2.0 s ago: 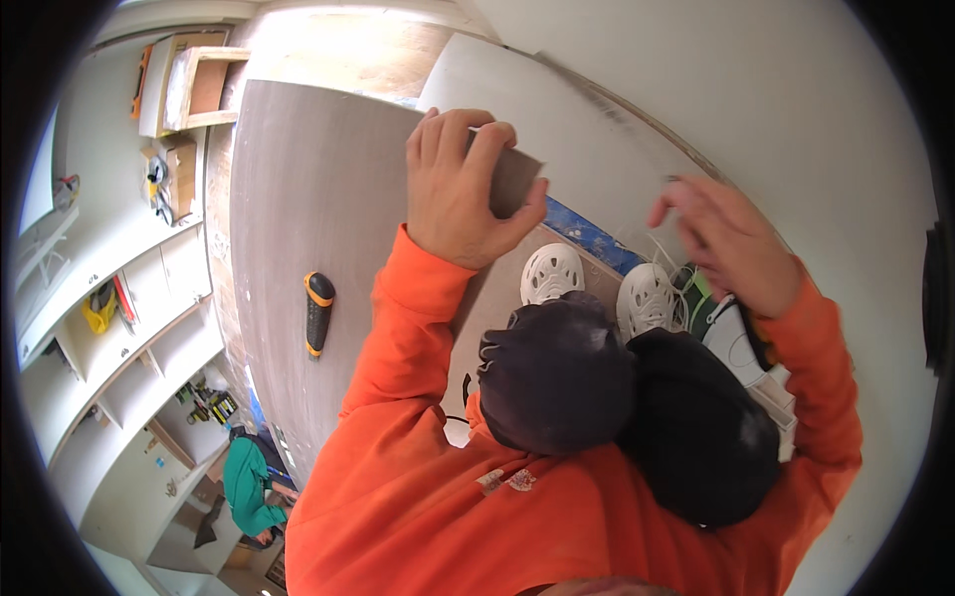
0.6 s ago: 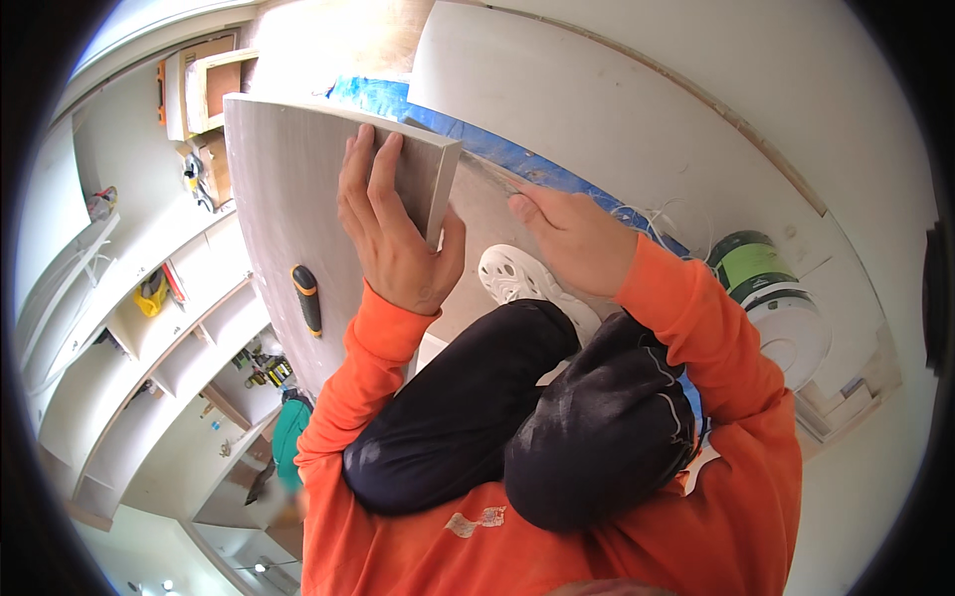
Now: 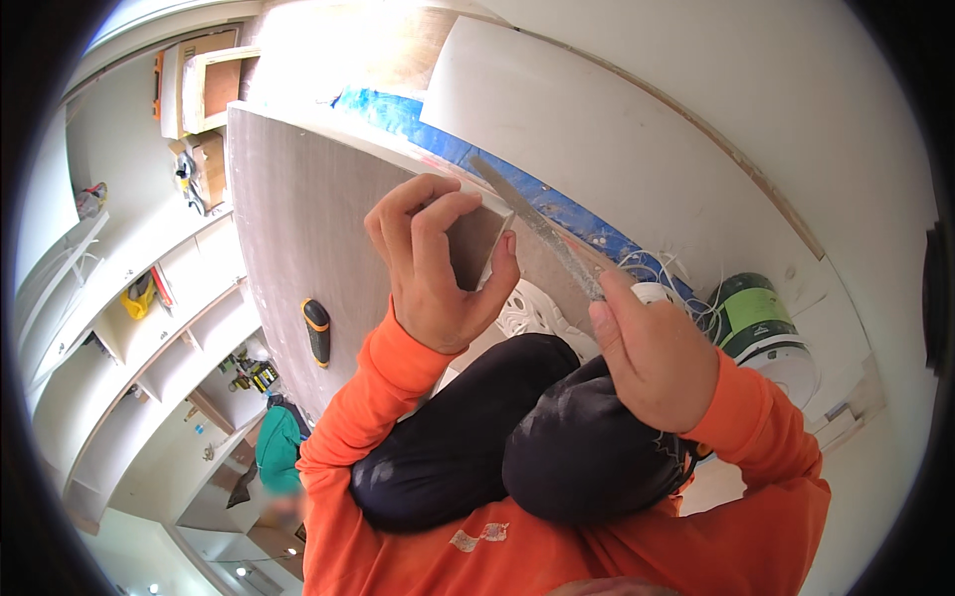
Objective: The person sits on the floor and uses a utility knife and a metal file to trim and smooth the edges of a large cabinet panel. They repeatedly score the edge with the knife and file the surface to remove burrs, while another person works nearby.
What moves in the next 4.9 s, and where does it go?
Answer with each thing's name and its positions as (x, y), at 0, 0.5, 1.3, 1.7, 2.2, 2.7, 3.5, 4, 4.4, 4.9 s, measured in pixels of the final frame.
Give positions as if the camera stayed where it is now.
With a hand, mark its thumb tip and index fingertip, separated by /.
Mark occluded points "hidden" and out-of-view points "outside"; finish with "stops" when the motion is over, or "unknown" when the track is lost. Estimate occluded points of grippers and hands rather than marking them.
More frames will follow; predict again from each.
metal file with black and yellow handle: (570, 259) (578, 260) (572, 241) (575, 225) (571, 167) (342, 394) stops
black and yellow utility knife: (318, 332) (318, 332) (318, 332) (318, 332) (318, 332) (318, 332) (311, 339) (579, 347) (521, 368) (558, 370)
left hand: (496, 236)/(474, 193) (502, 250)/(479, 205) (502, 262)/(483, 207) (507, 208)/(499, 212) (491, 282)/(476, 218) (456, 387)/(441, 365) (457, 372)/(448, 349) (473, 307)/(465, 283) (440, 382)/(443, 358) (481, 340)/(469, 314)
right hand: (591, 305)/(601, 313) (589, 299)/(594, 298) (565, 262)/(571, 248) (593, 260)/(592, 277) (568, 256)/(582, 233) (355, 374)/(347, 371) (319, 299)/(314, 279) (566, 287)/(581, 225) (511, 325)/(507, 250) (530, 327)/(551, 259)

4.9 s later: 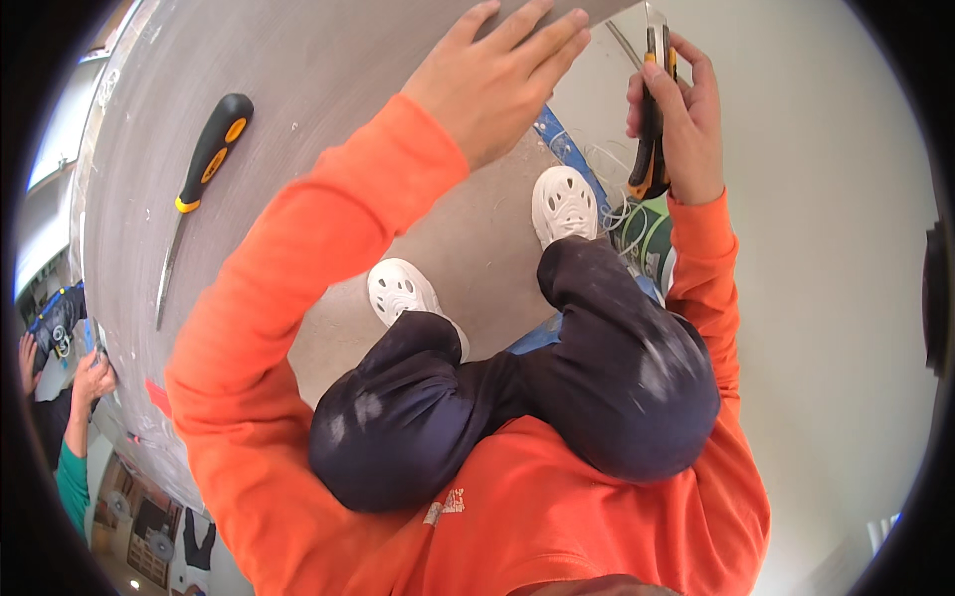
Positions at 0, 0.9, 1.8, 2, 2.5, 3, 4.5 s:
metal file with black and yellow handle: (182, 221) (182, 221) (182, 221) (182, 221) (182, 221) (182, 221) (532, 150)
black and yellow utility knife: (655, 110) (585, 144) (572, 156) (572, 157) (601, 111) (165, 356) (187, 350)
left hand: (527, 93)/(573, 38) (423, 161)/(433, 35) (312, 324)/(314, 303) (302, 350)/(296, 338) (279, 383)/(265, 378) (250, 420)/(239, 420) (434, 129)/(490, 92)
right hand: (645, 62)/(650, 37) (570, 89)/(586, 54) (549, 107)/(567, 67) (547, 113)/(561, 73) (569, 67)/(564, 24) (193, 327)/(174, 330) (540, 188)/(544, 200)

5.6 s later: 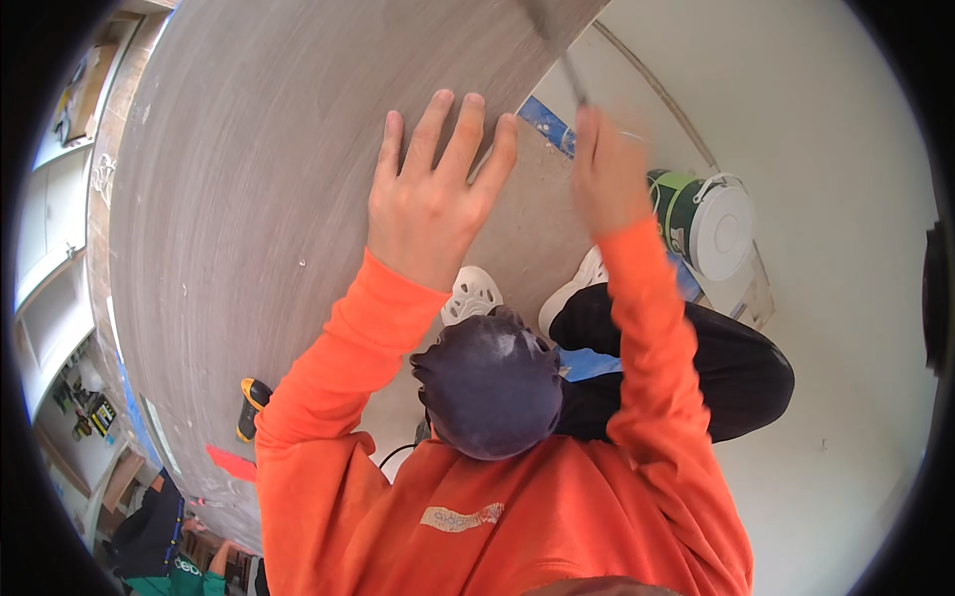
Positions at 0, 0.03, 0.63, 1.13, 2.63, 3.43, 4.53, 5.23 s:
metal file with black and yellow handle: (573, 77) (550, 121) (582, 84) (571, 108) (585, 57) hidden (609, 73) (569, 64)
left hand: (463, 159)/(505, 116) (462, 159)/(505, 115) (458, 147)/(508, 101) (441, 147)/(506, 99) (457, 111)/(556, 42) (440, 105)/(544, 39) (450, 94)/(552, 35) (361, 227)/(388, 135)
right hand: (575, 112)/(578, 125) (576, 119)/(577, 131) (580, 114)/(584, 129) (584, 124)/(586, 141) (595, 71)/(592, 94) (618, 19)/(606, 42) (626, 94)/(625, 102) (582, 91)/(579, 96)

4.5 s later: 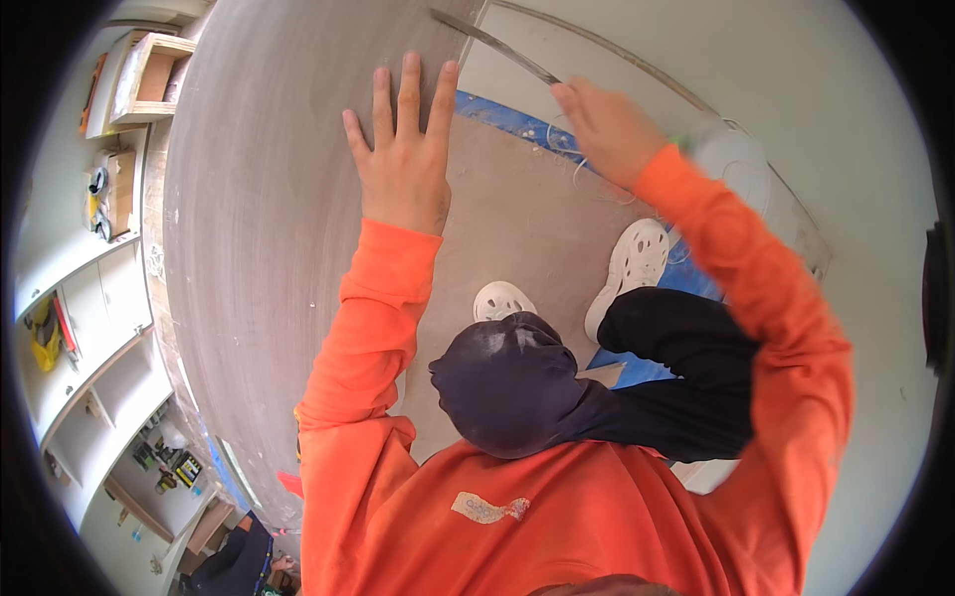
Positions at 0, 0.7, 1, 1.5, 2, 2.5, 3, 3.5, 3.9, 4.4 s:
metal file with black and yellow handle: (534, 70) (501, 77) (495, 145) (506, 38) (499, 149) (527, 45) (523, 117) (536, 39) (535, 26) (531, 111)
left hand: (398, 146)/(453, 64) (366, 273)/(358, 196) (366, 295)/(359, 218) (355, 300)/(363, 229) (382, 299)/(379, 242) (416, 216)/(412, 184) (396, 227)/(401, 210) (404, 223)/(394, 216) (408, 212)/(386, 203) (415, 207)/(401, 192)
right hand: (556, 83)/(569, 90) (523, 96)/(531, 101) (527, 133)/(521, 136) (532, 106)/(536, 118) (539, 136)/(541, 142) (541, 105)/(541, 110) (539, 121)/(554, 138) (562, 95)/(572, 102) (568, 84)/(573, 100) (553, 121)/(560, 114)

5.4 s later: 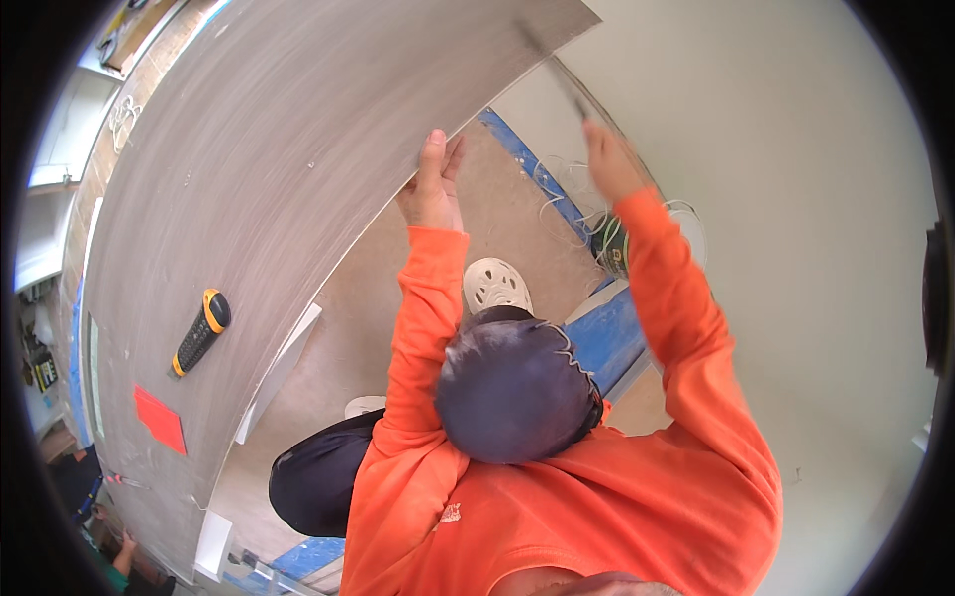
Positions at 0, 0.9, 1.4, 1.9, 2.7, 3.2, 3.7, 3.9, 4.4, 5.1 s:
metal file with black and yellow handle: (573, 95) (584, 81) (608, 91) (585, 105) (599, 67) (602, 57) (590, 55) (578, 73) (574, 58) (594, 58)
left hand: (433, 133)/(420, 127) (524, 157)/(508, 165) (535, 60)/(541, 56) (492, 7)/(483, 6) (471, 86)/(534, 39) (474, 87)/(535, 39) (463, 82)/(535, 37) (457, 83)/(530, 39) stops
right hand: (586, 118)/(583, 137) (598, 101)/(594, 121) (618, 118)/(613, 126) (602, 124)/(600, 136) (607, 92)/(605, 107) (605, 93)/(600, 106) (593, 82)/(586, 93) (587, 79)/(583, 91) (586, 72)/(578, 89) (596, 88)/(593, 103)

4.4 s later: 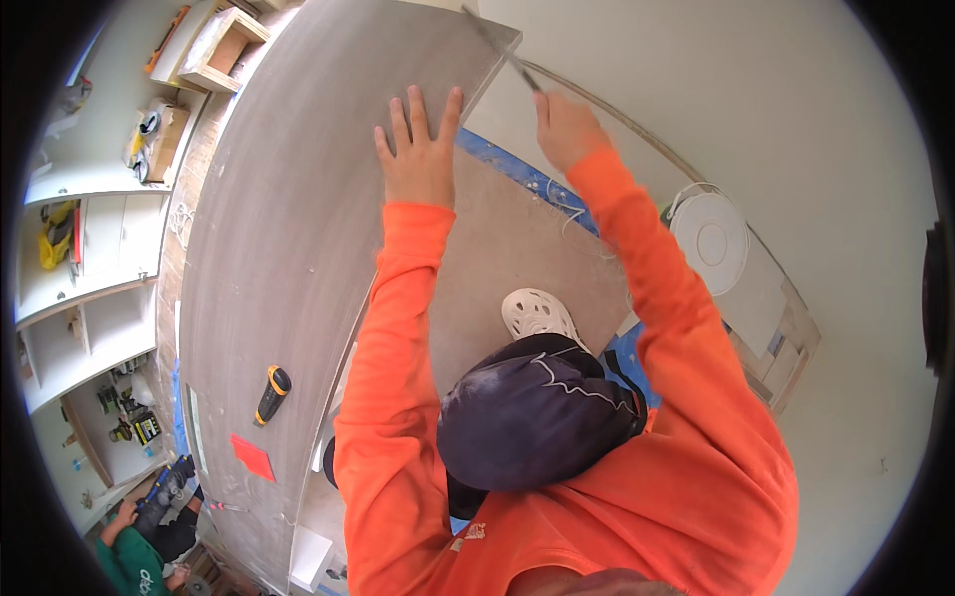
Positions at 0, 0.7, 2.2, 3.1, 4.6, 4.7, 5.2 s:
metal file with black and yellow handle: (525, 76) (542, 68) (532, 91) (543, 89) (478, 189) (511, 201) (502, 214)
left hand: (423, 153)/(455, 91) (427, 151)/(458, 91) (422, 152)/(452, 94) (483, 95)/(493, 48) (398, 248)/(401, 205) (436, 228)/(435, 187) (445, 231)/(437, 193)
right hand: (539, 86)/(547, 103) (553, 100)/(565, 113) (541, 94)/(550, 111) (559, 114)/(564, 128) (502, 230)/(493, 202) (529, 227)/(526, 227) (505, 250)/(504, 255)

